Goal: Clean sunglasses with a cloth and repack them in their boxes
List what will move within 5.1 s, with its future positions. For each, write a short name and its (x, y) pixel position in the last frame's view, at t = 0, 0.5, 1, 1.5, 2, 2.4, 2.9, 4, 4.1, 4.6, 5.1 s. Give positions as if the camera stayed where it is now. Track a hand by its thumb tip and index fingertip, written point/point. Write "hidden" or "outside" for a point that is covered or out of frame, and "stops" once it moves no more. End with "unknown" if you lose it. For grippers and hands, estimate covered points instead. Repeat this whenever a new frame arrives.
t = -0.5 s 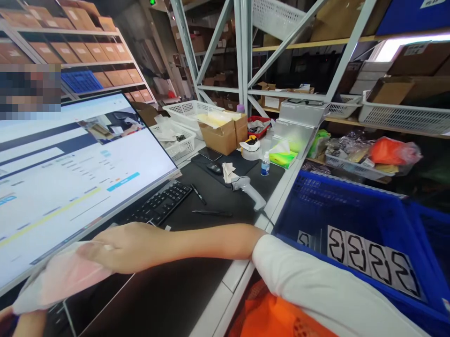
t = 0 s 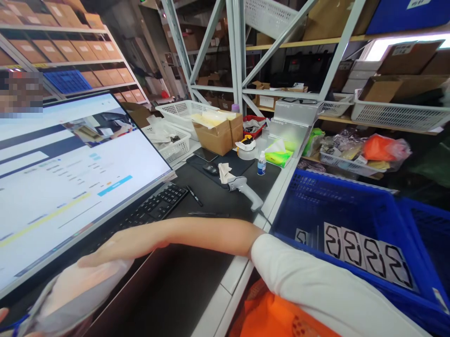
light grey drawstring pouch: (30, 316) outside hidden outside outside hidden hidden (81, 211) (90, 186) (86, 172) (80, 259)
black zip glasses case: (87, 309) (87, 309) (87, 309) (87, 309) (87, 309) (87, 309) (87, 309) (87, 309) (105, 282) (50, 304) outside

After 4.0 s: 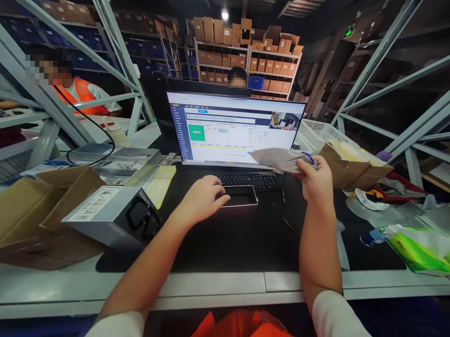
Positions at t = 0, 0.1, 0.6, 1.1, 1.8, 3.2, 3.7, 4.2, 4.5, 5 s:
light grey drawstring pouch: (280, 160) (289, 151) (302, 145) (266, 180) (220, 242) (243, 237) (243, 239) stops
black zip glasses case: (237, 196) (236, 195) (235, 185) (231, 240) (233, 259) (244, 241) (238, 253) (236, 242) (249, 247) (242, 245)
left hand: (228, 196)/(224, 196) (230, 204)/(223, 202) (227, 180)/(221, 187) (223, 255)/(221, 262) (219, 263)/(214, 232) (250, 259)/(248, 240) (234, 250)/(236, 234) (231, 259)/(230, 251) (248, 266)/(244, 258) (245, 268)/(247, 258)
right hand: (299, 162)/(308, 163) (307, 162)/(317, 159) (313, 161)/(329, 159) (295, 159)/(289, 158) (253, 235)/(257, 222) (274, 227)/(275, 235) (226, 233)/(223, 239) (270, 232)/(259, 230) (258, 238)/(246, 235) (259, 249)/(254, 244)

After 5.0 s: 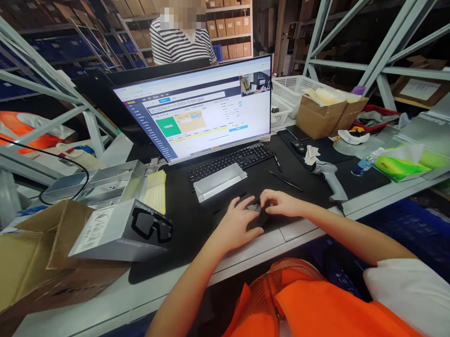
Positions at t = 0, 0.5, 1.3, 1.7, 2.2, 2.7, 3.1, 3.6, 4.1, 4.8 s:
black zip glasses case: (252, 213) (248, 216) (255, 228) (253, 222) (248, 221) (245, 217) (244, 196) (224, 174) (212, 179) (219, 187)
left hand: (260, 229)/(260, 221) (241, 236)/(241, 207) (252, 218)/(254, 215) (249, 211)/(249, 216) (241, 218)/(243, 226) (199, 216)/(207, 219) (202, 202)/(206, 218) (202, 173)/(195, 167) (195, 184)/(191, 178) (204, 179)/(205, 178)
right hand: (267, 210)/(262, 208) (266, 206)/(264, 208) (236, 225)/(244, 225) (257, 221)/(252, 216) (256, 220)/(257, 220) (269, 201)/(269, 204) (274, 186)/(273, 189) (239, 154)/(241, 160) (222, 159)/(221, 149) (229, 175)/(219, 174)

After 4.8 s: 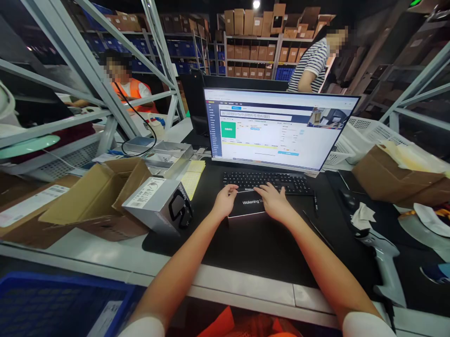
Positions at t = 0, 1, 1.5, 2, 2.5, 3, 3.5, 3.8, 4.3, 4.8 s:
black zip glasses case: (249, 201) (292, 226) (272, 227) (292, 242) hidden hidden hidden hidden hidden hidden
silver inner box tray: (248, 214) (276, 230) (264, 235) (288, 251) hidden hidden hidden hidden hidden hidden
silver box sleeve with sunglasses picture: (159, 205) (237, 187) (229, 190) (241, 202) (246, 212) (261, 213) (262, 212) (262, 214) (257, 229) (253, 224)
grey barcode scanner: (385, 265) (385, 265) (385, 265) (385, 265) (385, 265) (401, 269) (357, 295) (332, 272) (322, 263) (322, 263)
left hand: (239, 189)/(240, 187) (218, 183)/(224, 186) (214, 188)/(206, 179) (224, 202)/(217, 190) (251, 256)/(251, 235) (247, 225)/(237, 196) (245, 219)/(246, 201) (247, 222)/(246, 199) (240, 245)/(249, 213) (234, 212)/(240, 204)
right hand: (263, 195)/(253, 189) (285, 246)/(292, 221) (271, 244)/(273, 221) (308, 255)/(321, 234) (287, 234)/(278, 228) (386, 266)/(393, 267) (346, 312)/(345, 313) (318, 258)/(319, 262) (340, 200)/(341, 199) (343, 194)/(350, 188)

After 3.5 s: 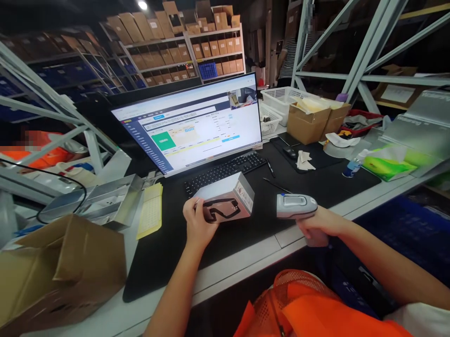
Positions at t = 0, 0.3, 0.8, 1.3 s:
silver box sleeve with sunglasses picture: (225, 198) (226, 200) (228, 214) (223, 212)
grey barcode scanner: (302, 213) (291, 210) (284, 208) (284, 208)
left hand: (214, 212)/(203, 197) (217, 214)/(203, 196) (219, 236)/(214, 205) (198, 212)/(206, 203)
right hand: (301, 229)/(301, 230) (279, 207)/(283, 209) (282, 157)/(284, 156) (285, 152)/(288, 145)

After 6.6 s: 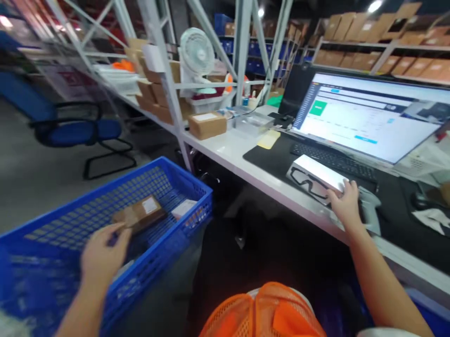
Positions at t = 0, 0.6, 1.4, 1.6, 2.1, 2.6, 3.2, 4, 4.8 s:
yellow sticker sheets: (269, 139) (280, 132) (310, 108) (333, 111) (338, 117) (327, 124) (316, 135) (308, 119) (282, 131)
left hand: (141, 216)/(137, 215) (275, 137)/(270, 134) (294, 117)/(293, 116) (319, 129)/(324, 121) (327, 136)/(332, 132) (329, 138)/(329, 141) (332, 140)/(332, 144) (315, 119)/(316, 116) (292, 134)/(291, 134)
right hand: (329, 190)/(344, 182) (325, 202)/(344, 193) (364, 176)/(363, 167) (354, 127)/(352, 127) (340, 129)/(344, 137) (335, 137)/(339, 143) (336, 141)/(334, 146) (343, 143)/(341, 146) (358, 184)/(357, 188)

